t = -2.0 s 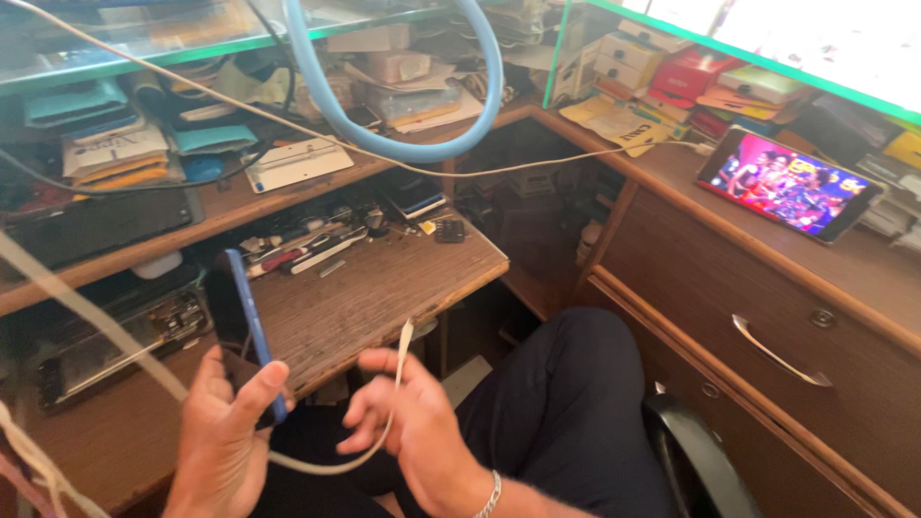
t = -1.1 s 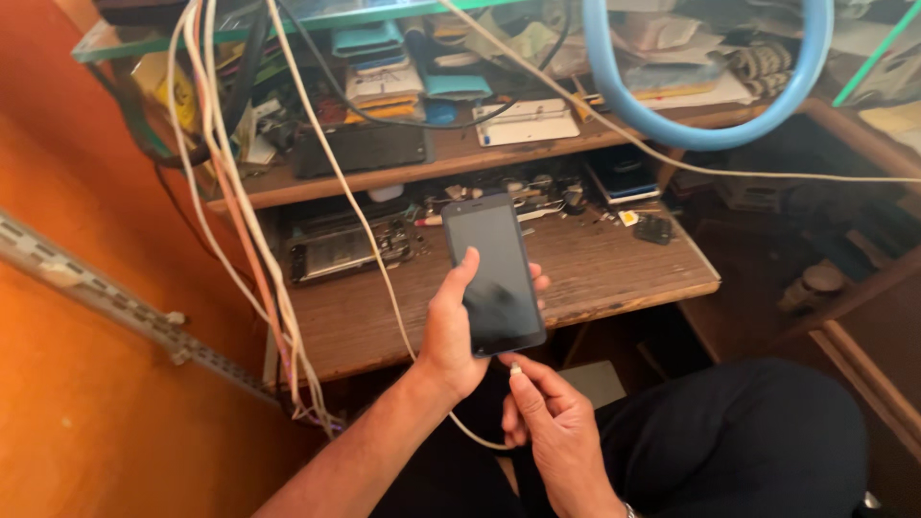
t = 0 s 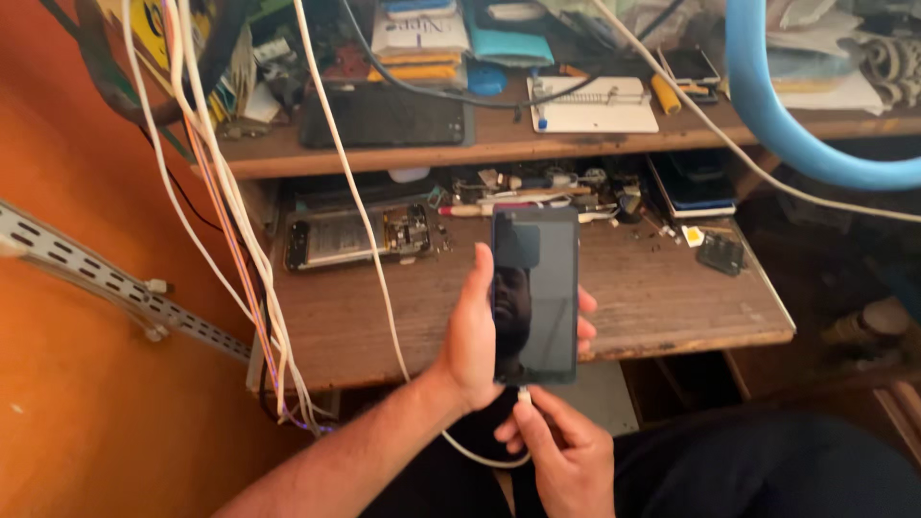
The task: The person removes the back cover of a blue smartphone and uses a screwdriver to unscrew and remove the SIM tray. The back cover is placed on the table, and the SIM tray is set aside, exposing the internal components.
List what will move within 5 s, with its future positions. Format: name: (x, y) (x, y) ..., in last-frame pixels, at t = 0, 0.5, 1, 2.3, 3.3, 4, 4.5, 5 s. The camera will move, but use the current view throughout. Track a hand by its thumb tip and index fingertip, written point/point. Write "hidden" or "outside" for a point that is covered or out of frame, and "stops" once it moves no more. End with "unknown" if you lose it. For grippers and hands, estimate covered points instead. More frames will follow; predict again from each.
blue smartphone: (535, 295) (536, 268) (530, 277) (526, 280) (506, 289) (502, 302) (518, 292) (515, 285)
white charging cable: (475, 458) (380, 327) (464, 452) (475, 452) (480, 402) (496, 405) (493, 438) (476, 464)
left hand: (471, 242)/(574, 279) (474, 217)/(569, 246) (472, 225)/(572, 273) (508, 245)/(551, 258) (443, 220)/(556, 221) (448, 227)/(543, 216) (521, 258)/(521, 232) (500, 246)/(538, 237)
right hand: (524, 412)/(520, 388) (519, 362)/(516, 345) (521, 405)/(519, 382) (527, 391)/(521, 368) (496, 385)/(502, 370) (512, 403)/(504, 374) (552, 388)/(546, 366) (536, 383)/(525, 361)

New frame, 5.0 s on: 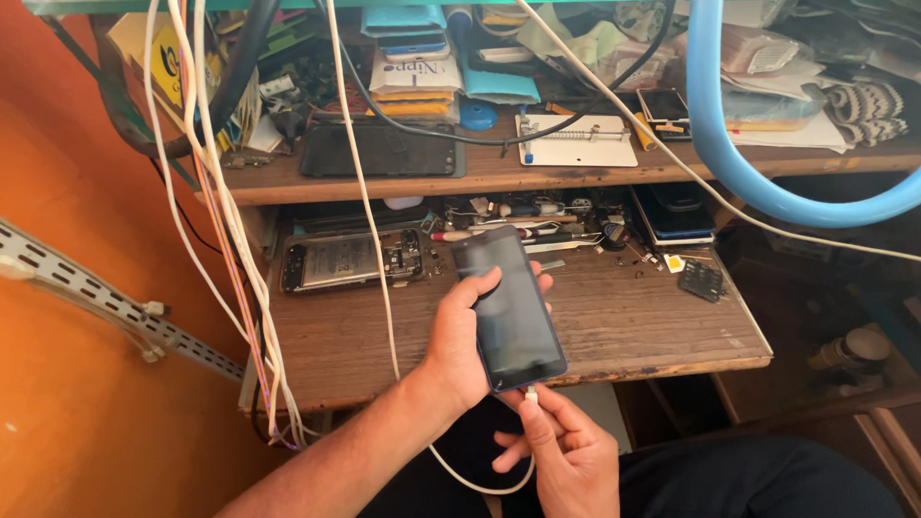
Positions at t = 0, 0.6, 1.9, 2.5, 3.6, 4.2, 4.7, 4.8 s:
blue smartphone: (509, 308) (509, 311) (518, 316) (521, 318) (524, 320) (521, 316) (513, 310) (512, 312)
white charging cable: (469, 486) (470, 490) (469, 491) (468, 490) (468, 494) (467, 491) (453, 480) (452, 480)
left hand: (495, 269)/(533, 262) (493, 273)/(536, 270) (453, 252)/(557, 287) (459, 254)/(558, 280) (463, 256)/(560, 286) (459, 247)/(562, 281) (448, 247)/(544, 268) (448, 248)/(544, 265)
right hand: (529, 405)/(519, 383) (529, 406)/(513, 387) (529, 404)/(506, 409) (529, 405)/(508, 407) (528, 407)/(508, 410) (525, 402)/(504, 409) (513, 399)/(493, 411) (516, 403)/(501, 410)

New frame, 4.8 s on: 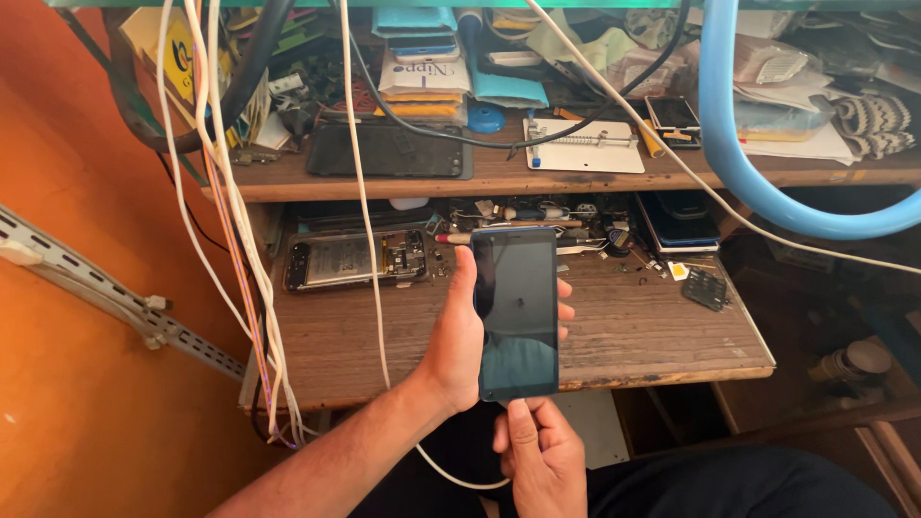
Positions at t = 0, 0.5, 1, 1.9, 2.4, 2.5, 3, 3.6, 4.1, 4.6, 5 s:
blue smartphone: (517, 314) (504, 302) (507, 308) (487, 296) (546, 290) (543, 289) (529, 293) (530, 294) (523, 294) (518, 290) (520, 286)
white charging cable: (452, 479) (448, 472) (459, 471) (421, 480) stops
left hand: (455, 248)/(550, 267) (438, 235)/(537, 253) (442, 250)/(534, 252) (416, 227)/(514, 233) (558, 307)/(503, 241) (561, 318)/(502, 239) (550, 325)/(490, 236) (560, 341)/(476, 218) (555, 357)/(469, 225) (553, 339)/(465, 224) (557, 330)/(465, 227)
right hand: (518, 404)/(502, 412) (498, 418)/(504, 382) (512, 397)/(500, 381) (486, 449)/(493, 400) (567, 367)/(586, 328) (567, 358)/(583, 320) (579, 363)/(570, 323) (571, 381)/(549, 318) (555, 382)/(547, 312) (554, 372)/(544, 303) (551, 372)/(549, 275)

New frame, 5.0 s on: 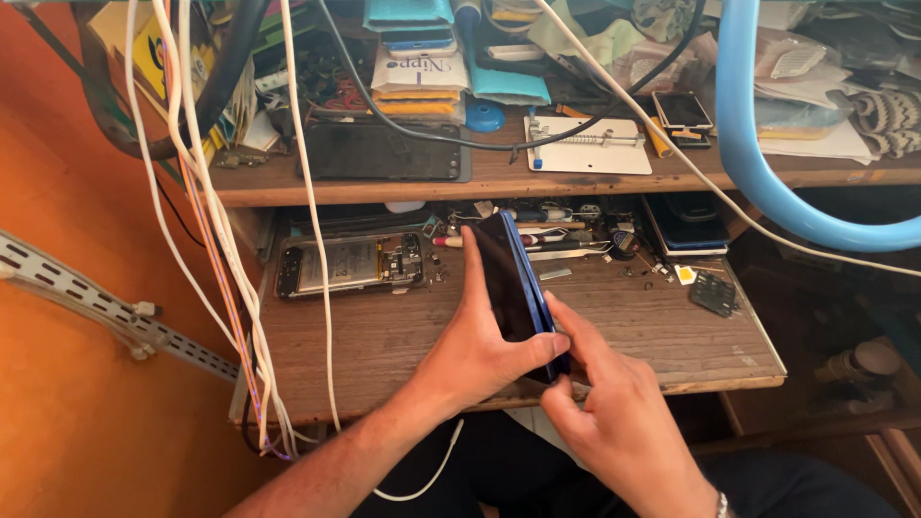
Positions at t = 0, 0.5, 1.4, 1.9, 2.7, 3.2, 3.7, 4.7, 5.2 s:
blue smartphone: (518, 295) (548, 298) (602, 280) (609, 281) (613, 284) (597, 323) (631, 336) (578, 311) (524, 308)
blue phone back cover: (531, 291) (554, 287) (599, 279) (606, 278) (603, 281) (562, 272) (461, 320) (365, 348) (365, 348)
black phone battery: hidden hidden hidden hidden hidden (600, 324) (633, 333) (584, 320) (525, 317)
left hand: (557, 342)/(460, 230) (545, 329)/(504, 229) (555, 360)/(536, 260) (554, 374)/(555, 288) (551, 373)/(558, 282) (512, 332)/(529, 265) (395, 309)/(418, 281) (491, 312)/(480, 261) (476, 266)/(557, 276)
right hand: (550, 386)/(549, 283) (572, 382)/(586, 283) (582, 314)/(579, 283) (556, 343)/(565, 290) (564, 347)/(556, 293) (587, 376)/(549, 320) (645, 383)/(582, 300) (584, 315)/(552, 315) (564, 320)/(582, 333)

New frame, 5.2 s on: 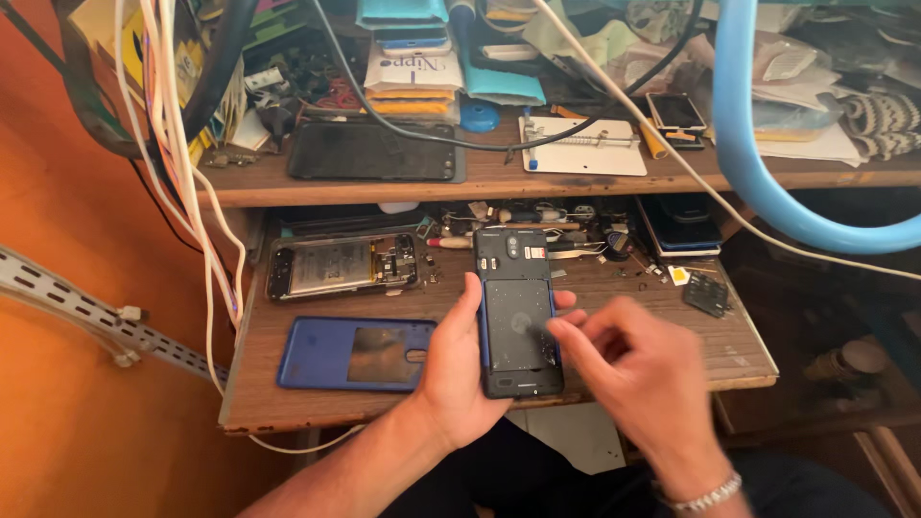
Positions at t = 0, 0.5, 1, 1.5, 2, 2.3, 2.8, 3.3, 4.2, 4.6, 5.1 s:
blue smartphone: (517, 312) (513, 310) (514, 314) (515, 316) (484, 326) (395, 314) (439, 319) (470, 322) (524, 322) (520, 317) (517, 315)
black phone battery: (517, 325) (514, 321) (518, 316) (620, 271) (483, 307) (422, 323) (343, 344) stops
black precision screwdriver: hidden hidden hidden hidden hidden hidden hidden hidden hidden (563, 236) (680, 318)
left hand: (467, 271)/(549, 279) (467, 273)/(545, 294) (466, 276)/(540, 296) (469, 280)/(538, 286) (408, 290)/(520, 285) (300, 284)/(436, 240) (360, 285)/(480, 267) (405, 285)/(511, 293) (474, 288)/(544, 284) stops
right hand: (557, 325)/(576, 337) (548, 383)/(548, 366) (544, 374)/(523, 353) (642, 277)/(667, 257) (572, 337)/(572, 328) (455, 362)/(436, 344) (461, 382)/(452, 347) (518, 342)/(507, 313) (550, 259)/(540, 237) (584, 250)/(580, 232) (657, 322)/(726, 291)

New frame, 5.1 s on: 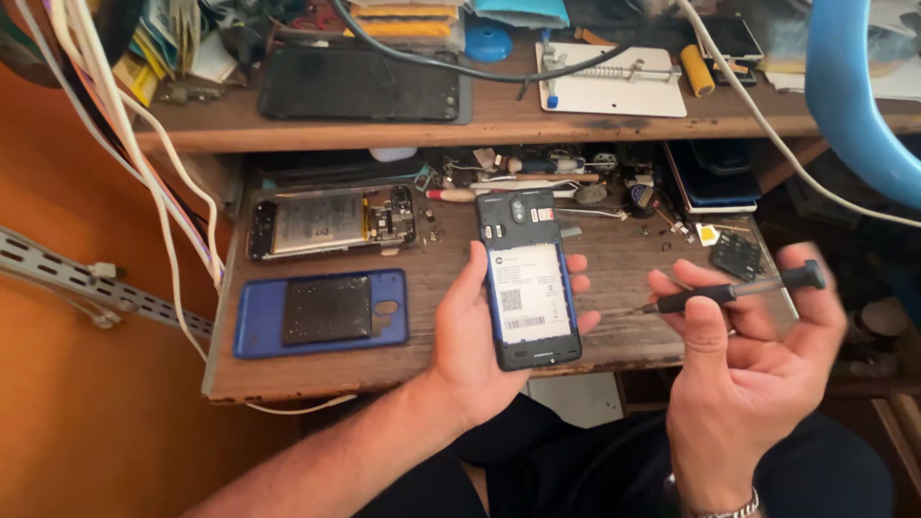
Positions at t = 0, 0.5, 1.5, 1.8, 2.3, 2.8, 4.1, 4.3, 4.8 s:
black precision screwdriver: (727, 292) (635, 342) (600, 357) (607, 349) (609, 330) (593, 325) (597, 325) (602, 317) (600, 333)
right hand: (698, 295)/(789, 261) (603, 345)/(703, 313) (556, 357)/(617, 320) (554, 340)/(615, 296) (585, 330)/(634, 265) (588, 330)/(627, 258) (597, 327)/(638, 259) (610, 326)/(662, 250) (578, 330)/(631, 270)

